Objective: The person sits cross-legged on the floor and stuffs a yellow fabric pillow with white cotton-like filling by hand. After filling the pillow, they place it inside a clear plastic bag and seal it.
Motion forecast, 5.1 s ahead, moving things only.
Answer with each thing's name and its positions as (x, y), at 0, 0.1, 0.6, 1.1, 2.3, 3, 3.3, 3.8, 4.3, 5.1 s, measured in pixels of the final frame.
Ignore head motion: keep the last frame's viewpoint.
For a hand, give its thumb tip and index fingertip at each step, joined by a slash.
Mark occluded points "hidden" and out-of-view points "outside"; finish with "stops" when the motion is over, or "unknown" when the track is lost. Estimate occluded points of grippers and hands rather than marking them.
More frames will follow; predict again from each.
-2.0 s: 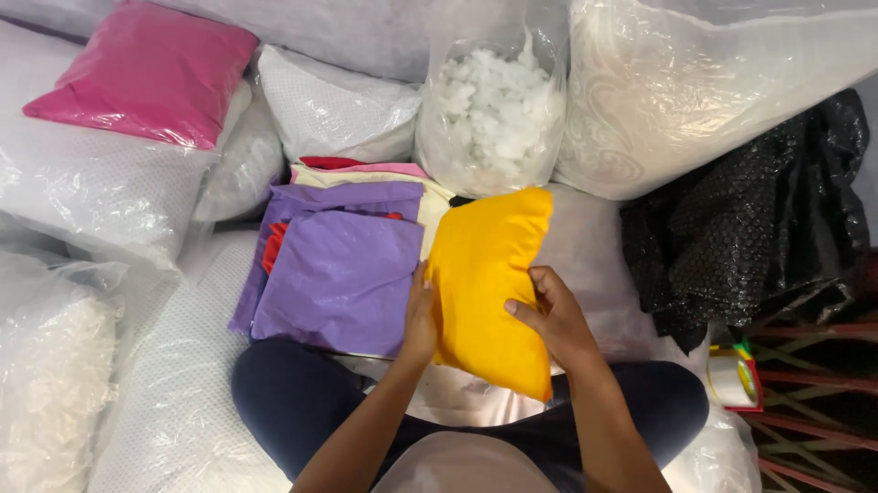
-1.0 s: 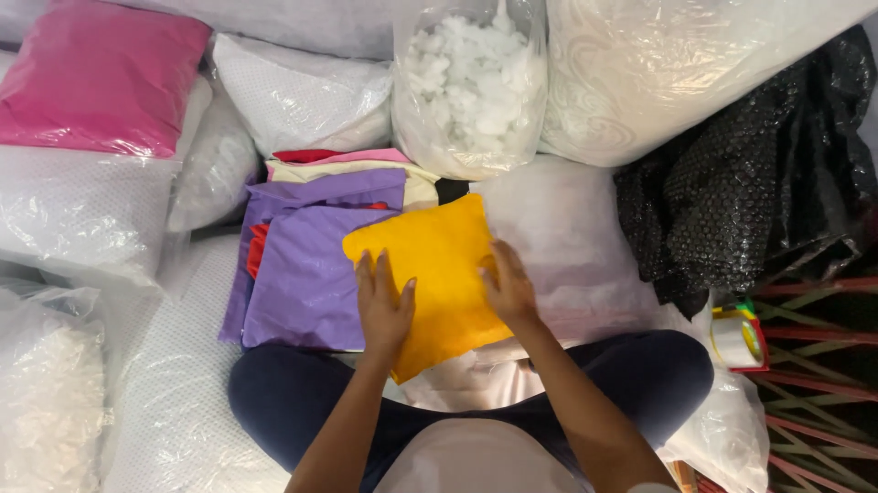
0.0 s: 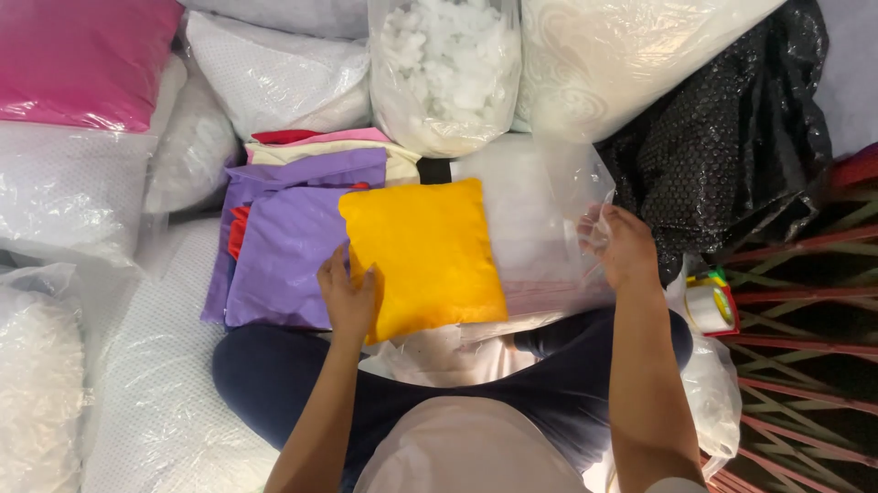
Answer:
yellow fabric pillow: (423, 257) (423, 257) (423, 257) (423, 257) (423, 257) (423, 257) (423, 257) (423, 257) (419, 257) (518, 277)
clear plastic zip bag: (565, 219) (576, 211) (547, 241) (487, 269) (398, 240) (396, 230) (390, 231) (383, 250) (305, 237) (371, 215)
left hand: (371, 272)/(342, 248) (378, 266)/(356, 237) (514, 305)/(481, 251) (420, 297)/(429, 262) (418, 311)/(418, 299) (426, 290)/(423, 292) (437, 294)/(428, 296) (376, 265)/(364, 274) (280, 242)/(272, 244) (395, 258)/(407, 239)
right hand: (607, 210)/(592, 210) (616, 203)/(599, 208) (620, 230)/(608, 231) (555, 281)/(560, 248) (466, 255)/(469, 247) (435, 277)/(440, 278) (441, 277)/(445, 284) (463, 287)/(467, 288) (448, 251)/(489, 241) (567, 289)/(570, 240)

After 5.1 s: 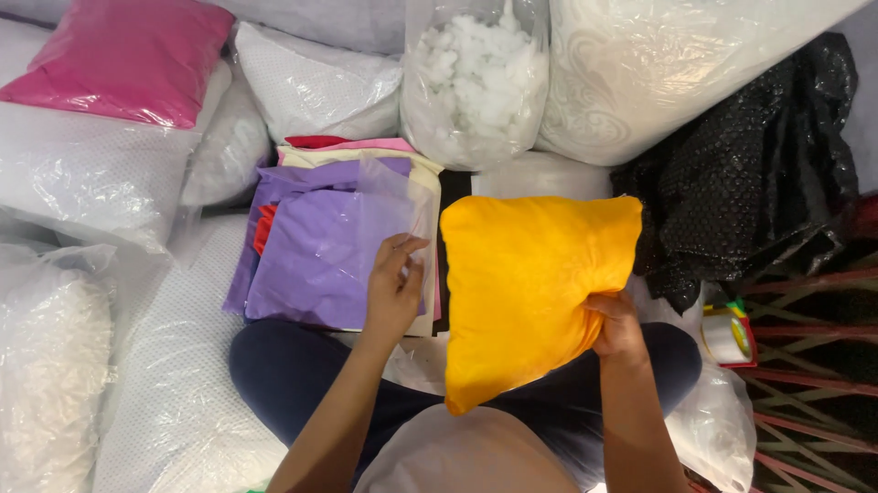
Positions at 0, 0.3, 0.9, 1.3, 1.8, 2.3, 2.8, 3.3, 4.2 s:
yellow fabric pillow: (532, 290) (506, 277) (507, 286) (505, 314) (554, 324) (522, 328) (499, 307) (487, 304) (513, 333)
clear plastic zip bag: (395, 219) (406, 210) (401, 194) (408, 209) (352, 183) (385, 227) (387, 243) (386, 255) (429, 244)
left hand: (415, 262)/(428, 245) (412, 256)/(431, 241) (407, 281)/(426, 252) (424, 306)/(426, 252) (369, 240)/(359, 207) (426, 255)/(415, 242) (440, 284)/(432, 263) (473, 271)/(452, 248) (448, 278)/(454, 231)
right hand: (581, 306)/(587, 258) (546, 301)/(563, 261) (558, 293)/(560, 295) (567, 288)/(577, 281) (594, 303)/(604, 265) (559, 281)/(540, 252) (500, 286)/(527, 252) (454, 325)/(480, 281) (517, 324)/(509, 313)

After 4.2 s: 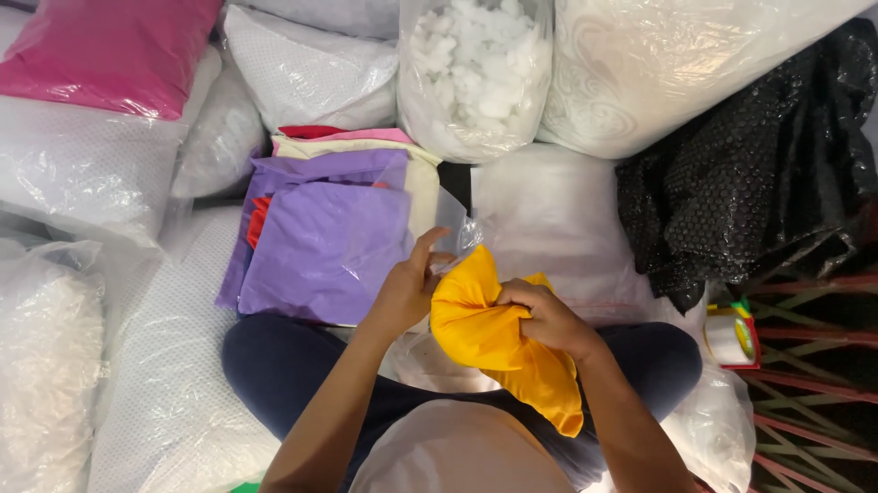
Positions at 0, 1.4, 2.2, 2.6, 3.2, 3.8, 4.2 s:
yellow fabric pillow: (505, 336) (486, 325) (465, 310) (464, 327) (470, 337) stops
clear plastic zip bag: (418, 244) (421, 244) (417, 224) (430, 227) (455, 241) (472, 261) (481, 251)
left hand: (438, 278)/(445, 230) (447, 310)/(452, 308) (431, 270)/(407, 257) (411, 272)/(402, 260) (409, 296)/(408, 275) (432, 323)/(418, 305) (425, 310)/(428, 305)
right hand: (509, 326)/(500, 315) (482, 294)/(503, 248) (454, 284)/(500, 234) (490, 272)/(512, 240) (515, 291)/(524, 285) (531, 302)/(531, 304) (523, 303)/(536, 311)

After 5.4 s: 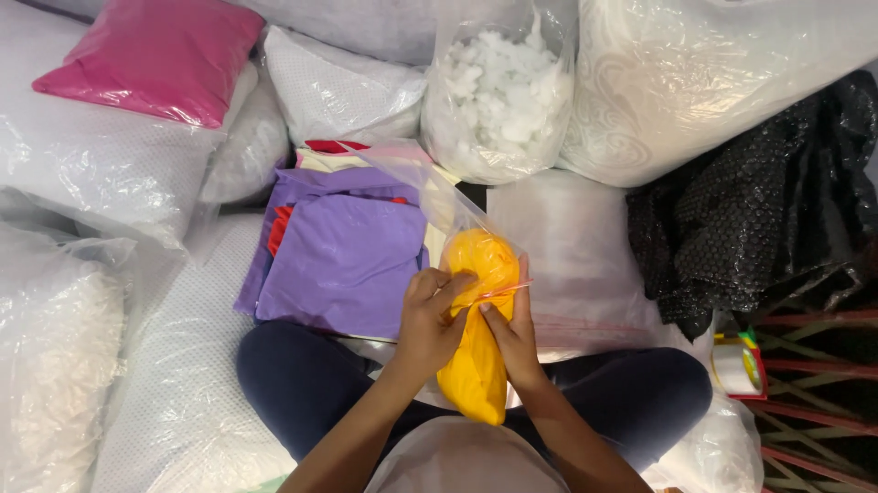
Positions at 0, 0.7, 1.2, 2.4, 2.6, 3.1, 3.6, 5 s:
yellow fabric pillow: (476, 323) (459, 299) (467, 308) (464, 345) (468, 354) (464, 362) (463, 354) (468, 329)
clear plastic zip bag: (442, 226) (407, 186) (438, 225) (452, 259) (471, 270) (464, 285) (461, 273) (465, 280)
left hand: (467, 307)/(474, 274) (475, 301)/(487, 284) (452, 321)/(433, 270) (411, 312)/(418, 294) (411, 323)/(417, 301) (419, 349)/(402, 329) (399, 377)/(411, 340) (438, 332)/(418, 341)
right hand: (478, 302)/(519, 256) (464, 287)/(460, 261) (449, 285)/(464, 240) (513, 328)/(517, 297) (516, 345)/(530, 337) (511, 356)/(523, 346) (522, 391)/(520, 350) (513, 327)/(528, 347)

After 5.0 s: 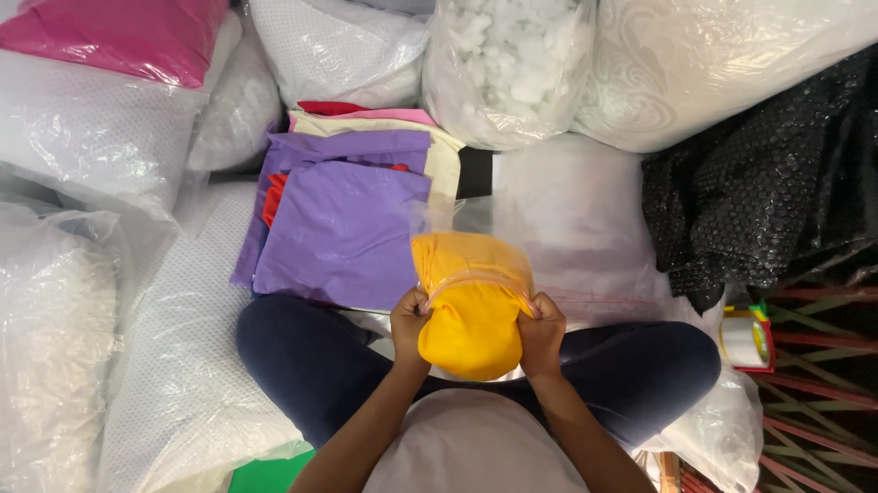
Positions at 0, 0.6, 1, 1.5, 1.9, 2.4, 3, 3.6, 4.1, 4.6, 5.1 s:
yellow fabric pillow: (472, 304) (472, 288) (477, 277) (467, 274) (472, 265) (472, 276) (465, 273) (476, 286) (463, 280) (486, 288) (477, 289)
clear plastic zip bag: (469, 253) (472, 236) (476, 242) (468, 238) (473, 235) (469, 249) (466, 243) (477, 256) (464, 252) (485, 265) (482, 264)
left hand: (441, 307)/(420, 317) (448, 308)/(429, 292) (443, 291)/(433, 295) (437, 293)/(424, 299) (428, 290)/(428, 282) (441, 309)/(434, 280) (415, 272)/(423, 254) (445, 299)/(450, 279) (418, 286)/(418, 265) (448, 317)/(451, 295) (423, 295)/(433, 275)
right hand: (518, 302)/(533, 323) (509, 319)/(529, 283) (522, 294)/(532, 300) (488, 311)/(513, 299) (499, 284)/(528, 299) (508, 308)/(525, 286) (543, 305)/(528, 276) (514, 304)/(523, 301) (536, 315)/(536, 283) (538, 279)/(551, 277) (533, 287)/(527, 275)

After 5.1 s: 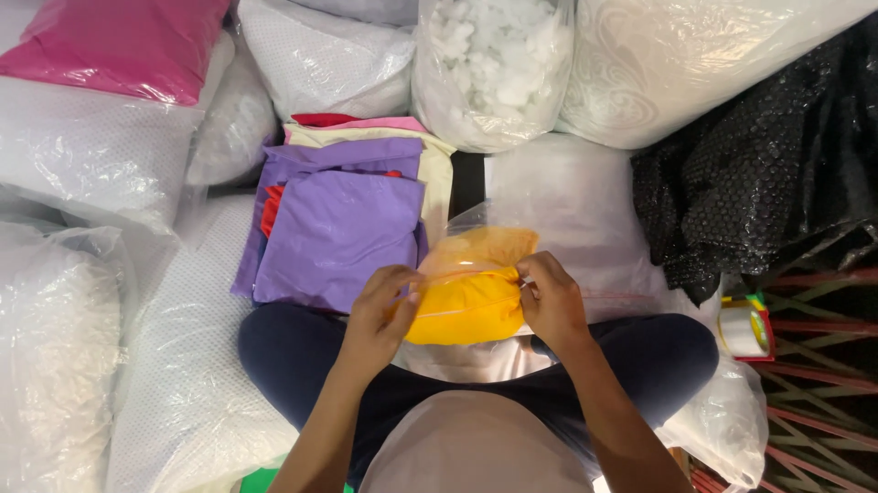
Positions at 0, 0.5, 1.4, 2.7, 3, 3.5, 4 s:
yellow fabric pillow: (469, 288) (484, 284) (447, 283) (445, 250) (438, 246) (430, 251) (466, 248)
clear plastic zip bag: (473, 263) (462, 242) (432, 262) (436, 224) (430, 220) (423, 224) (461, 226)
left hand: (416, 295)/(425, 275) (459, 299)/(455, 272) (461, 317)/(461, 316) (454, 281)/(398, 249) (455, 282)/(376, 247) (441, 278)/(370, 253) (436, 318)/(416, 278)
right hand: (526, 284)/(518, 273) (536, 281)/(522, 269) (483, 331)/(467, 310) (508, 270)/(502, 245) (481, 301)/(487, 259) (498, 293)/(538, 273) (501, 284)/(529, 256)

